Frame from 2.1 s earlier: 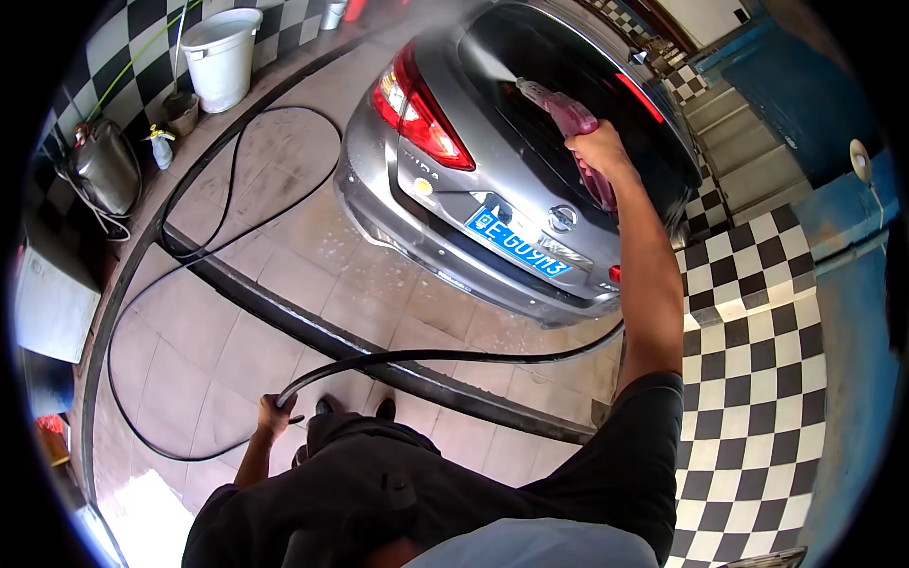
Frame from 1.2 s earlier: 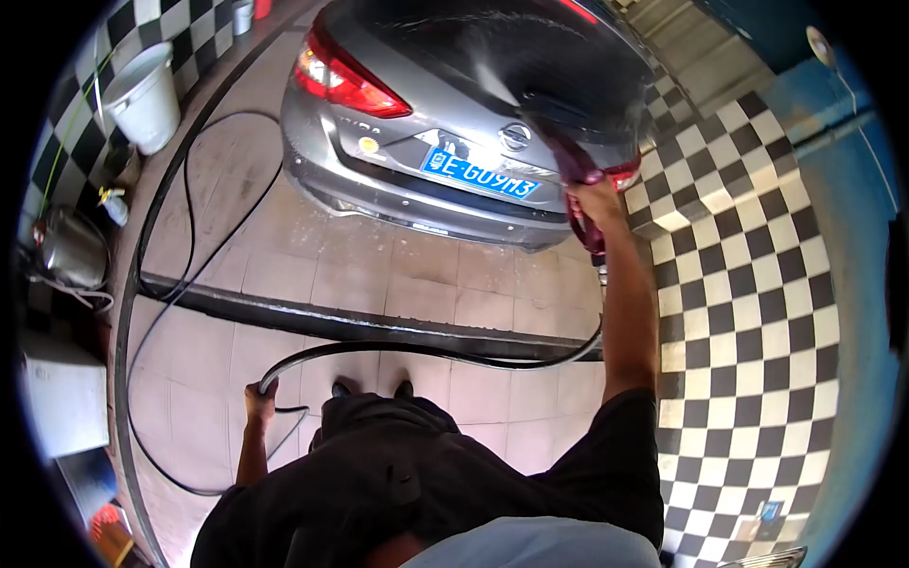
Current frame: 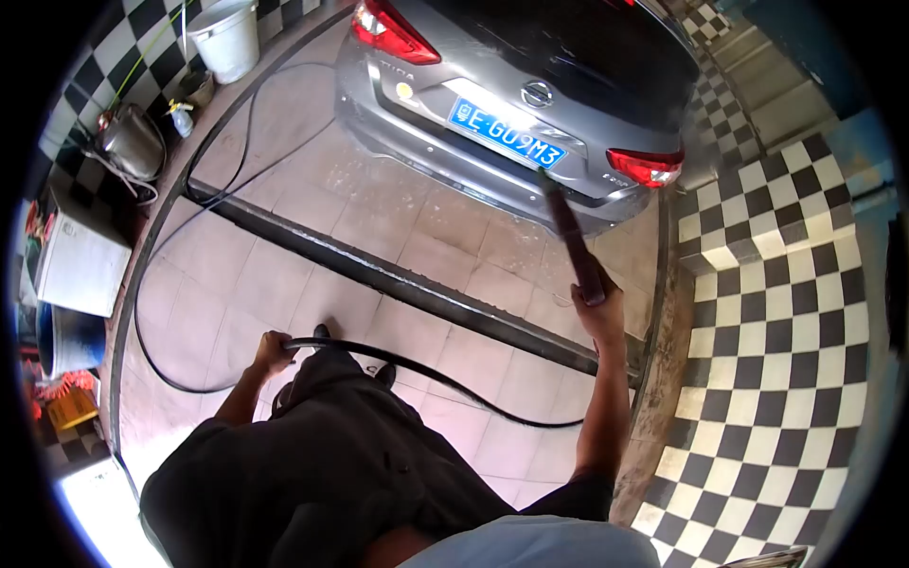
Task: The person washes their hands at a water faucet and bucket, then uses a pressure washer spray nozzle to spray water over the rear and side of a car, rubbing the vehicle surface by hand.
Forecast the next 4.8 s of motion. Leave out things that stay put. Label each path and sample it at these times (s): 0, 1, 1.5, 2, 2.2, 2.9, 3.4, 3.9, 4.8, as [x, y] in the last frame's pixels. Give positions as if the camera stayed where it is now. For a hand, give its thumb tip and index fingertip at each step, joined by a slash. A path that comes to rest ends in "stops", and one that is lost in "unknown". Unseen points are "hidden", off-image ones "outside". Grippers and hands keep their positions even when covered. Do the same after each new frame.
maroon pressure washer spray gun: [579, 256] [371, 106] [472, 207] [446, 271] [514, 280] [504, 298] [584, 337] [417, 266] [461, 286]
black pressure washer hose: [398, 361] [296, 302] [302, 322] [290, 304] [307, 312] [338, 330] [353, 312] [305, 320] [321, 332]
left hand: [297, 344]/[289, 352] [221, 306]/[218, 312] [224, 298]/[219, 304] [212, 264]/[205, 270] [222, 279]/[213, 286] [251, 289]/[239, 294] [266, 290]/[252, 297] [227, 301]/[217, 310] [242, 305]/[229, 310]
right hand: [575, 287]/[587, 257] [382, 135]/[395, 101] [459, 243]/[474, 229] [430, 296]/[448, 287] [491, 302]/[499, 305] [493, 323]/[509, 310] [565, 344]/[567, 351] [423, 294]/[435, 273] [456, 312]/[463, 304]

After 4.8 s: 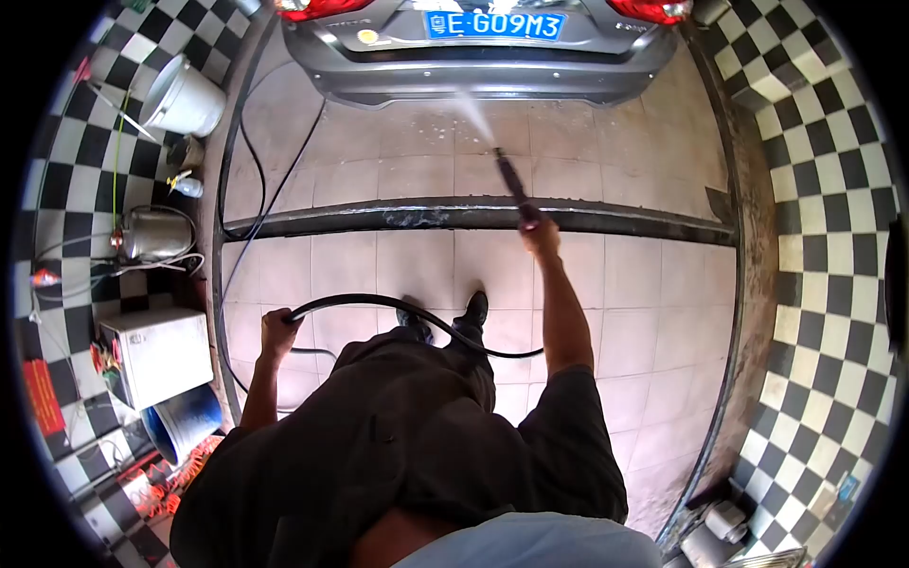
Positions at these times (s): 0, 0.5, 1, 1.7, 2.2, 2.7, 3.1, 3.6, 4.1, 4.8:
maroon pressure washer spray gun: [518, 193] [590, 204] [646, 218] [493, 210] [586, 220] [488, 203] [576, 209] [520, 196] [468, 206] [519, 190]
black pressure washer hose: [391, 302] [423, 293] [451, 298] [411, 308] [417, 242] [435, 219] [449, 218] [450, 220] [444, 226] [447, 229]
left hand: [300, 315]/[290, 326] [324, 302]/[313, 312] [355, 313]/[339, 322] [332, 332]/[319, 339] [346, 237]/[336, 245] [396, 210]/[391, 213] [412, 215]/[406, 218] [416, 218]/[411, 220] [411, 222]/[405, 225] [411, 223]/[404, 226]
right hand: [524, 222]/[528, 211] [582, 235]/[595, 224] [632, 239]/[637, 239] [511, 237]/[514, 222] [571, 231]/[573, 234] [494, 218]/[498, 203] [562, 216]/[566, 215] [520, 210]/[527, 199] [475, 218]/[476, 204] [518, 206]/[526, 193]

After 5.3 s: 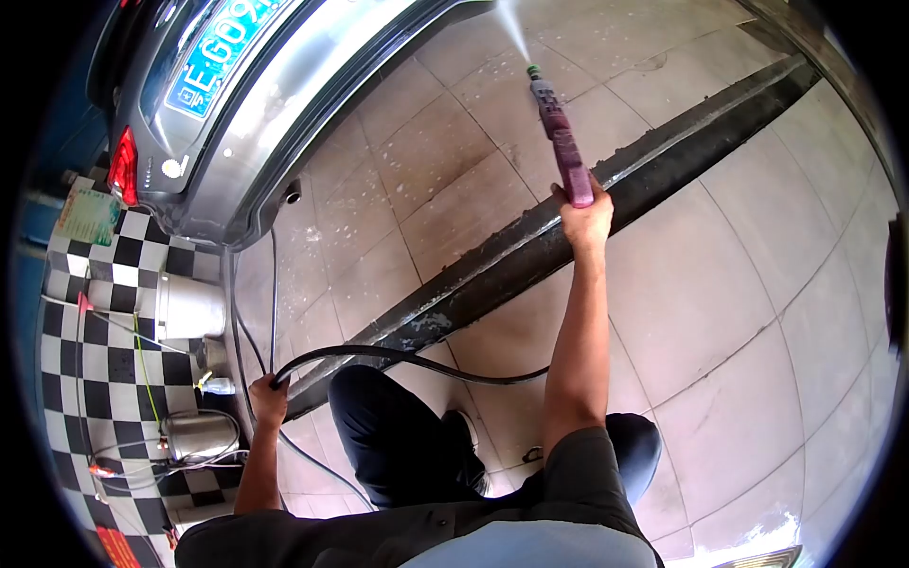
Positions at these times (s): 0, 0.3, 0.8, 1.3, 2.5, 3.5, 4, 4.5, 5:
maroon pressure washer spray gun: [567, 156] [530, 154] [613, 142] [203, 205] hidden hidden hidden hidden hidden
black pressure washer hose: [384, 352] [392, 356] [383, 355] [298, 491] hidden hidden [59, 361] [88, 360] [66, 359]
left hand: [286, 377]/[278, 387] [293, 379]/[285, 389] [291, 389]/[282, 396] [208, 492]/[203, 498] [115, 509]/[125, 520] [84, 463]/[90, 469] [93, 430]/[98, 439] [116, 419]/[120, 427] [94, 401]/[98, 406]
right hand: [556, 190]/[578, 165] [537, 190]/[553, 162] [596, 179]/[607, 175] [197, 242]/[225, 179] unknown

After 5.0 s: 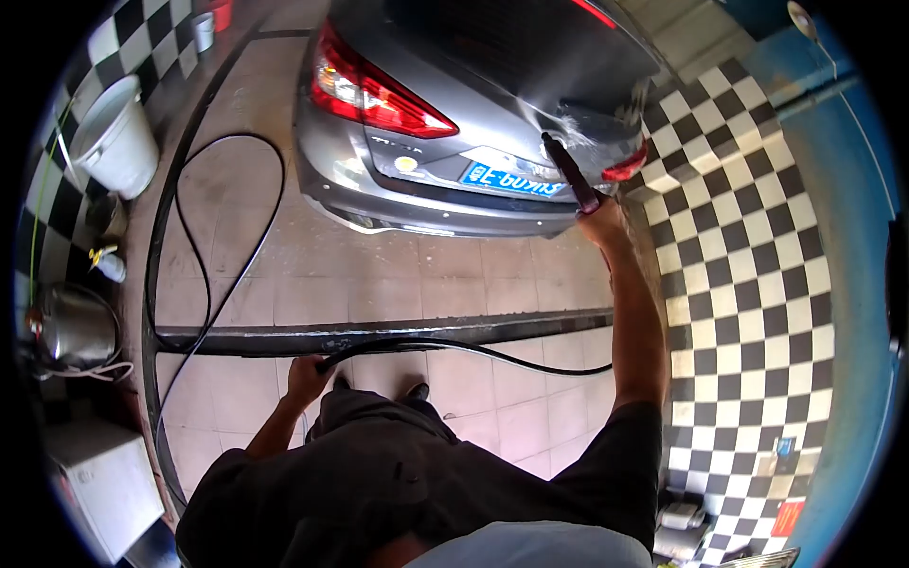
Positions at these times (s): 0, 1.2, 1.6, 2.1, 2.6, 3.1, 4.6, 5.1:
maroon pressure washer spray gun: [574, 176] [704, 107] [602, 9] [452, 88] [530, 162] [376, 164] [339, 137] [342, 153]
black pressure washer hose: [433, 344] [456, 313] [407, 317] [382, 353] [303, 415] [221, 397] [190, 353] [190, 358]
left hand: [336, 367]/[323, 369] [361, 368]/[348, 379] [318, 383]/[311, 391] [303, 407]/[296, 414] [230, 478]/[227, 487] [155, 433]/[154, 445] [134, 397]/[132, 408] [136, 400]/[133, 411]
right hand: [585, 209]/[585, 195] [696, 123]/[700, 129] [588, 26]/[597, 31] [465, 121]/[471, 102] [513, 184]/[519, 188] [377, 195]/[386, 200] [335, 162]/[341, 162] [338, 179]/[345, 178]

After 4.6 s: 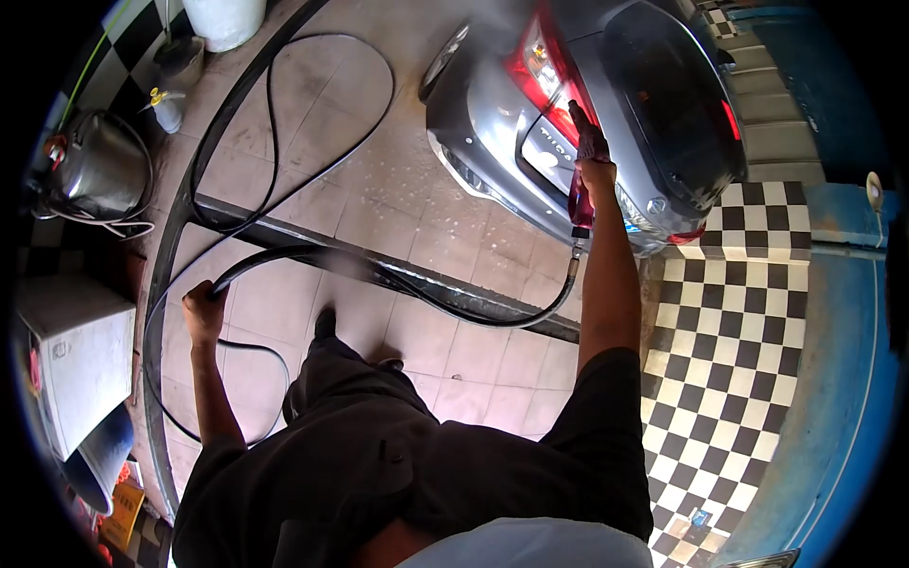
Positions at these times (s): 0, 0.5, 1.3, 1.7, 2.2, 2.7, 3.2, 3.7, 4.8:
maroon pressure washer spray gun: [589, 148] [578, 156] [510, 218] [511, 203] [544, 312] [469, 361] [571, 427] [630, 399] [727, 355]
black pressure washer hose: [334, 256] [330, 261] [341, 290] [342, 289] [368, 318] [428, 365] [512, 421] [573, 387] [633, 376]
left hand: [223, 284]/[213, 297] [223, 289]/[214, 301] [246, 298]/[234, 311] [254, 305]/[242, 319] [286, 308]/[270, 318] [375, 347]/[355, 349] [485, 403]/[472, 402] [561, 363]/[553, 359] [622, 369]/[617, 367]
right hand: [575, 162]/[580, 166] [564, 173]/[568, 176] [508, 242]/[511, 233] [508, 230]/[512, 218] [529, 326]/[533, 324] [476, 388]/[481, 369] [561, 440]/[566, 432] [620, 414]/[626, 406] [722, 362]/[722, 361]

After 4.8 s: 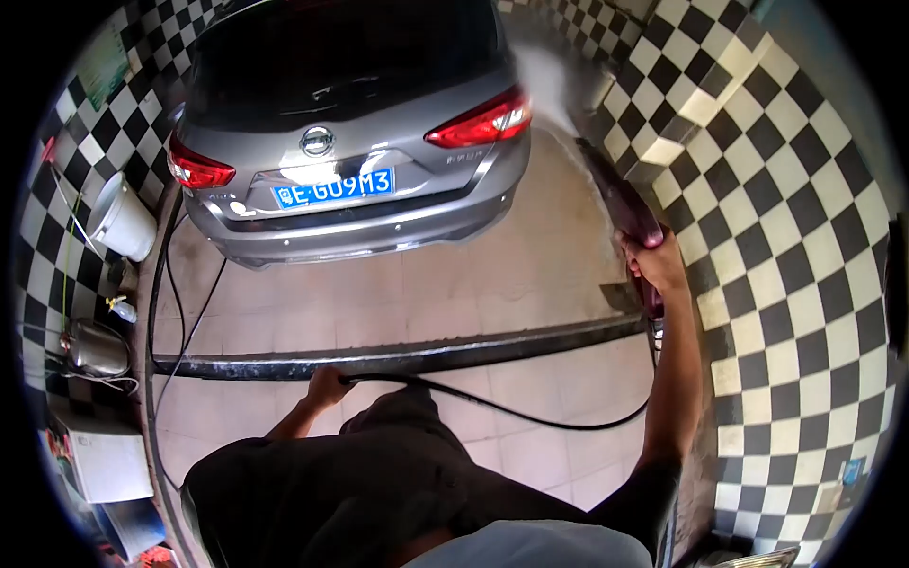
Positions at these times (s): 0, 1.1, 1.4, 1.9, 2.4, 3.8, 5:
maroon pressure washer spray gun: [629, 209] [656, 140] [658, 137] [660, 178] [680, 188] [571, 129] [545, 137]
black pressure washer hose: [440, 388] [584, 319] [607, 321] [619, 376] [611, 420] [437, 373] [414, 368]
left hand: [358, 383]/[347, 383] [521, 337]/[512, 344] [555, 349]/[548, 355] [569, 415]/[563, 430] [546, 476]/[543, 491] [308, 415]/[308, 438] [289, 409]/[291, 430]
right hand: [625, 237]/[630, 234] [653, 147]/[658, 150] [662, 148]/[665, 152] [657, 188]/[663, 190] [676, 203]/[679, 204] [565, 138]/[569, 140] [538, 146]/[541, 149]

